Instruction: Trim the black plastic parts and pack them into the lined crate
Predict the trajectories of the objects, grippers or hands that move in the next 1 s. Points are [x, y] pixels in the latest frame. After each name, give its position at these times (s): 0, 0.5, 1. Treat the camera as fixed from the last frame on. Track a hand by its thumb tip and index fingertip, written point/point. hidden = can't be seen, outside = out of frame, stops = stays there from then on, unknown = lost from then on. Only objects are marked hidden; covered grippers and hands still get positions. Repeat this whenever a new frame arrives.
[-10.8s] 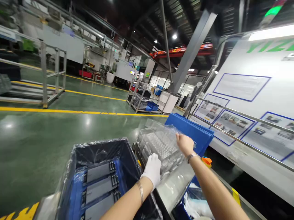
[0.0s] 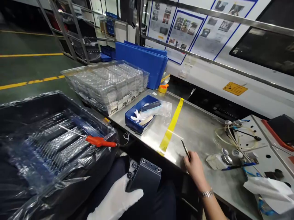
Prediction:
black plastic part: [144, 185] [135, 186] hidden
slim trimming knife: [186, 150] [172, 195] [164, 199]
left hand: [143, 190]/[144, 175] [134, 189]/[130, 167] unknown
right hand: [184, 154]/[184, 155] [172, 197]/[169, 188] [167, 201]/[165, 189]

